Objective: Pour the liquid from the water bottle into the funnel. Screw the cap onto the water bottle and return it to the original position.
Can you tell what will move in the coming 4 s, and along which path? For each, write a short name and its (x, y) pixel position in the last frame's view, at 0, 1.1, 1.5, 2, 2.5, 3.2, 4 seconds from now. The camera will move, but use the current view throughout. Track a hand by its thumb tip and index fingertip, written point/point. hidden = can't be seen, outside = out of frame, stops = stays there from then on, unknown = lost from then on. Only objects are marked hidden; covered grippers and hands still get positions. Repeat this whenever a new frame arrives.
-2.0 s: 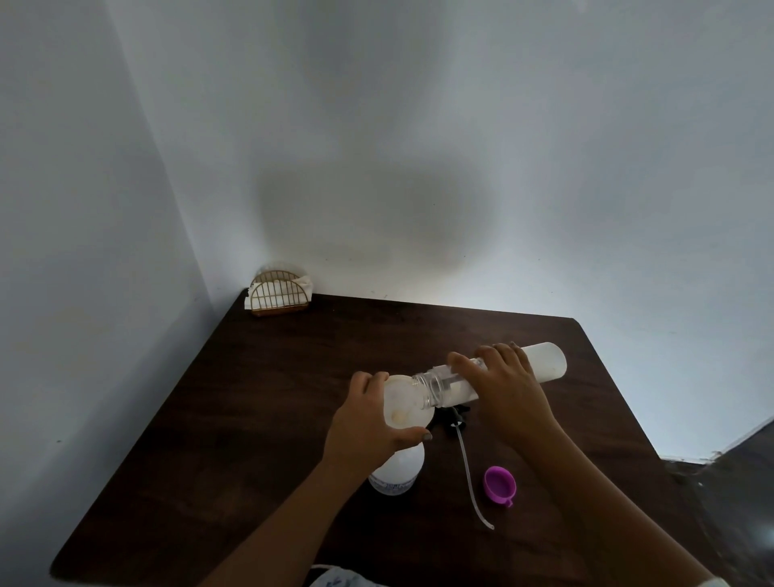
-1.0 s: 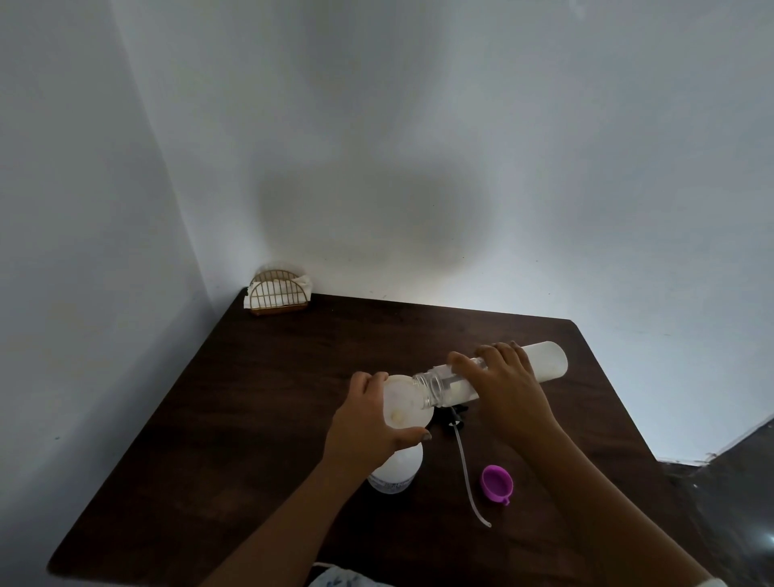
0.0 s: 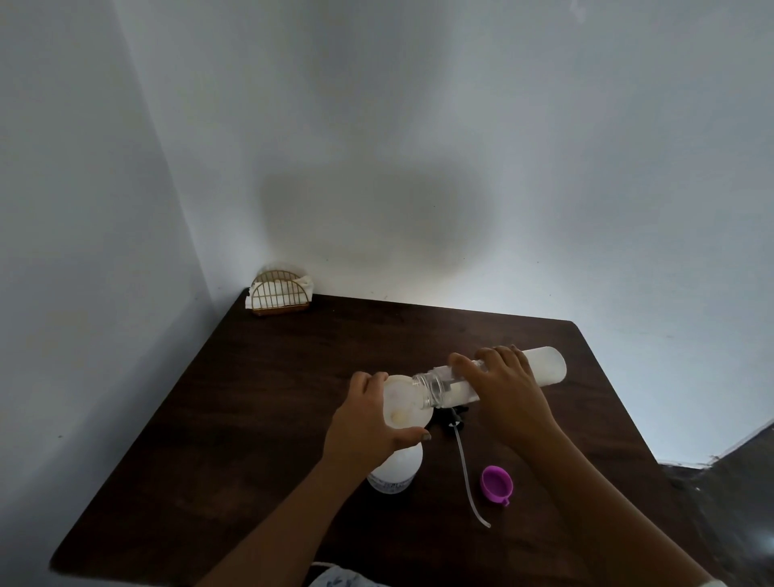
clear water bottle: (493, 376) (479, 384) (499, 380) (522, 386) (521, 382) (529, 395) (520, 398)
purple bottle cap: (496, 484) (496, 484) (496, 484) (531, 411) (579, 312) (572, 315) (553, 322)
white plastic funnel: (406, 403) (391, 397) stops
left hand: (430, 431)/(387, 369) (499, 387)/(481, 336) (522, 381)/(499, 334) (538, 392)/(524, 346) (545, 380)/(530, 332) (561, 376)/(541, 320) (547, 377)/(530, 328)
right hand: (475, 416)/(456, 366) (456, 403)/(477, 338) (496, 467)/(492, 427) (497, 470)/(495, 451) (557, 313)/(574, 298) (536, 337)/(570, 286) (550, 322)/(546, 300)

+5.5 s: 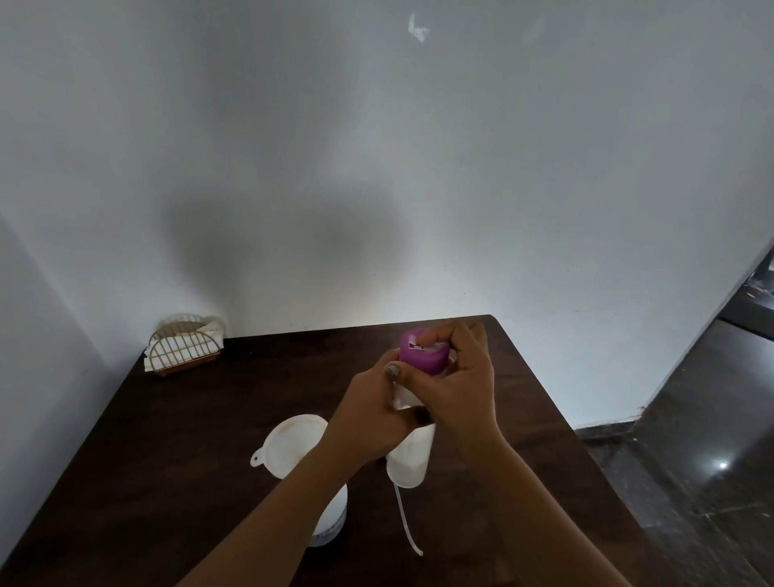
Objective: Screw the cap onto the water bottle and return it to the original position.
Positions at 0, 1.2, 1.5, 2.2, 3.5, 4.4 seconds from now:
clear water bottle: (414, 432) (416, 425) (418, 424) (407, 388) (234, 328) (251, 321)
purple bottle cap: (424, 351) (416, 347) (422, 347) (410, 325) (220, 292) (239, 284)
left hand: (437, 400)/(418, 346) (429, 387)/(409, 337) (442, 396)/(418, 337) (419, 374)/(403, 324) (245, 323)/(232, 302) (259, 310)/(245, 295)
right hand: (385, 368)/(421, 336) (398, 371)/(439, 309) (408, 365)/(439, 310) (376, 342)/(414, 296) (215, 304)/(219, 278) (245, 305)/(244, 264)

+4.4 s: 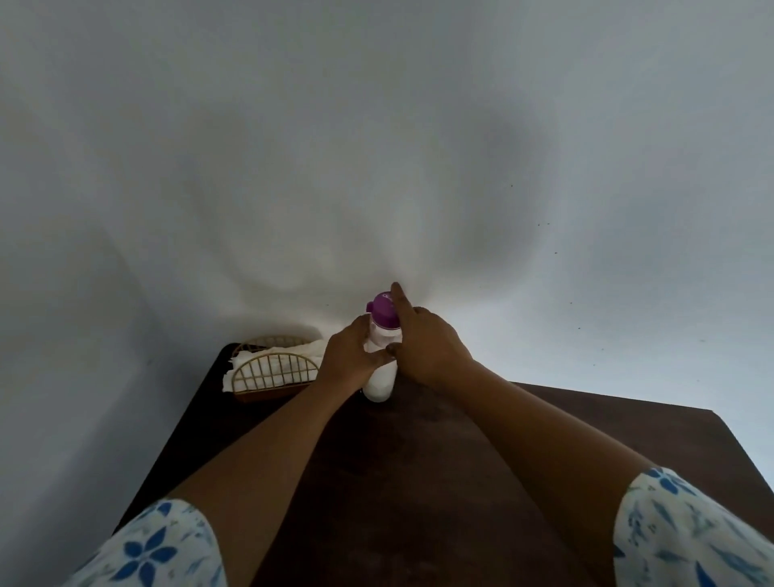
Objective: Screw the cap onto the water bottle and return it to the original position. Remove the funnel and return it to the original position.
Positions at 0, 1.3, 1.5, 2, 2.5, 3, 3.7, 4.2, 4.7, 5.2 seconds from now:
white plastic funnel: outside outside outside outside outside outside outside outside (484, 461) (440, 406)
left hand: (401, 353)/(379, 318) outside outside outside outside outside outside outside (469, 467)/(445, 424) (415, 407)/(409, 385)
right hand: (386, 344)/(394, 277) outside outside outside outside outside outside outside/(619, 566) (463, 512)/(486, 418) (453, 429)/(450, 377)

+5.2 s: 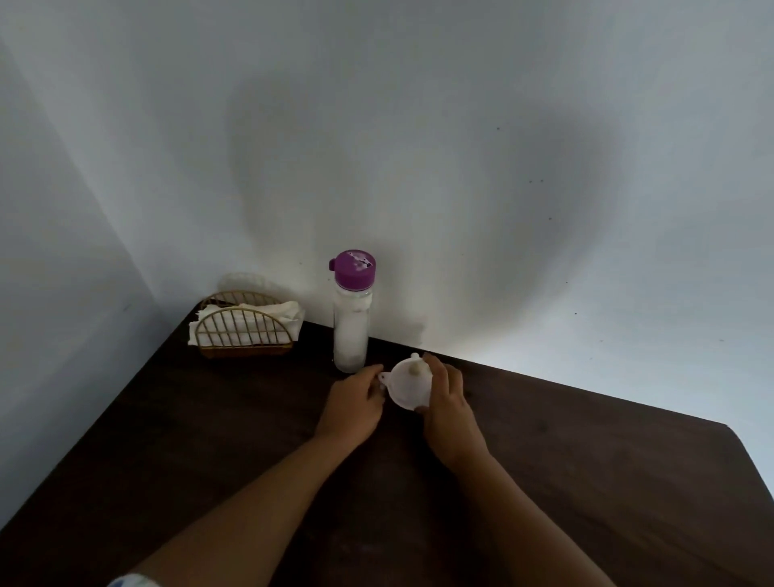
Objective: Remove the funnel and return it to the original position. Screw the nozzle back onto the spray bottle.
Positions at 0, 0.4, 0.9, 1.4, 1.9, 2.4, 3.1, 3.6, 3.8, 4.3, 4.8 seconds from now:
white plastic funnel: (410, 382) (409, 370) (397, 366) stops
black spray nozzle with tube: outside outside outside outside outside (607, 550) outside outside outside outside outside
left hand: (381, 380)/(380, 358) (397, 394)/(382, 344) (420, 471)/(398, 403) outside outside outside outside outside outside outside outside
right hand: (421, 409)/(425, 353) (427, 397)/(434, 336) (447, 478)/(489, 411) outside outside outside outside outside outside outside outside

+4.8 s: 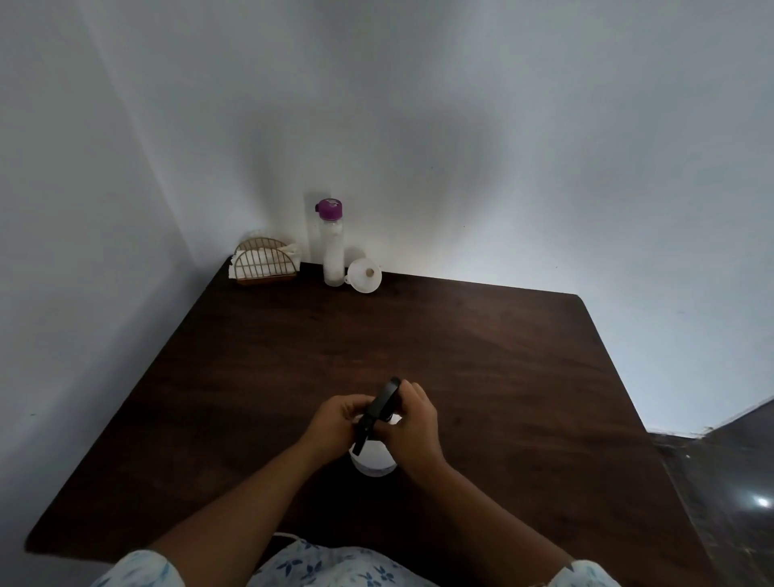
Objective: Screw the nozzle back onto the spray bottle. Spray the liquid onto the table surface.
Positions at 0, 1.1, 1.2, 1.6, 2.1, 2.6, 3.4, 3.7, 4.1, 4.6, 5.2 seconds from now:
black spray nozzle with tube: (380, 409) (377, 405) (378, 405) (377, 405) (375, 405) (374, 406) (375, 412) (387, 415) (449, 396) (476, 392) (479, 409)
white spray bottle: (376, 448) (375, 447) (375, 448) (375, 447) (375, 447) (376, 449) (371, 454) (378, 469) (473, 486) (510, 497) (504, 521)
left hand: (378, 427)/(394, 414) (380, 423)/(392, 413) (379, 422)/(393, 414) (379, 422)/(387, 413) (384, 422)/(395, 414) (382, 430)/(388, 417) (383, 439)/(385, 421) (393, 445)/(394, 420) (478, 456)/(454, 430) (462, 467)/(447, 457) (425, 484)/(421, 474)
right hand: (360, 420)/(379, 406) (370, 421)/(374, 399) (369, 420)/(379, 404) (370, 419)/(375, 401) (371, 416)/(375, 399) (368, 421)/(370, 394) (362, 427)/(369, 406) (367, 439)/(385, 416) (440, 434)/(428, 415) (470, 403)/(461, 413) (470, 418)/(462, 434)

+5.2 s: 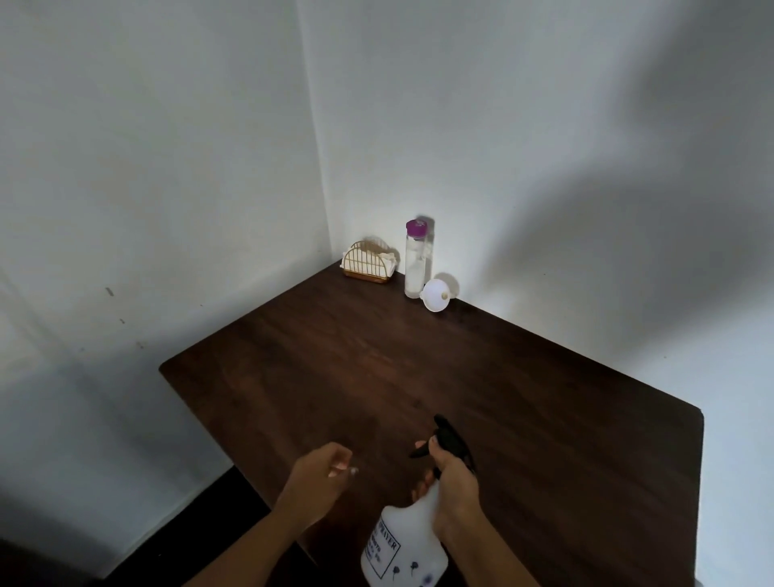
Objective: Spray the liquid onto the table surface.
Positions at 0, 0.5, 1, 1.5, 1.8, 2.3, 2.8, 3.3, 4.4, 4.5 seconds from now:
black spray nozzle with tube: (450, 443) (448, 458) (452, 473) (467, 480) (515, 511) outside (580, 575) (505, 426) (503, 285) (507, 283)
white spray bottle: (405, 548) (406, 581) outside outside outside outside outside (487, 483) (482, 311) (484, 313)
left hand: (355, 466)/(356, 455) (358, 524)/(349, 462) (354, 543)/(344, 477) (362, 548)/(354, 479) (405, 548)/(404, 486) (419, 549)/(416, 496) (421, 554)/(422, 496) (464, 488)/(439, 417) (481, 326)/(480, 299) (480, 327)/(480, 302)
right hand: (426, 439)/(414, 450) (425, 456)/(412, 467) (424, 477)/(419, 496) (443, 481)/(437, 492) (488, 508)/(481, 528) (547, 584)/outside (544, 567)/(530, 575) (477, 428)/(497, 411) (488, 298)/(494, 280) (492, 297)/(501, 281)

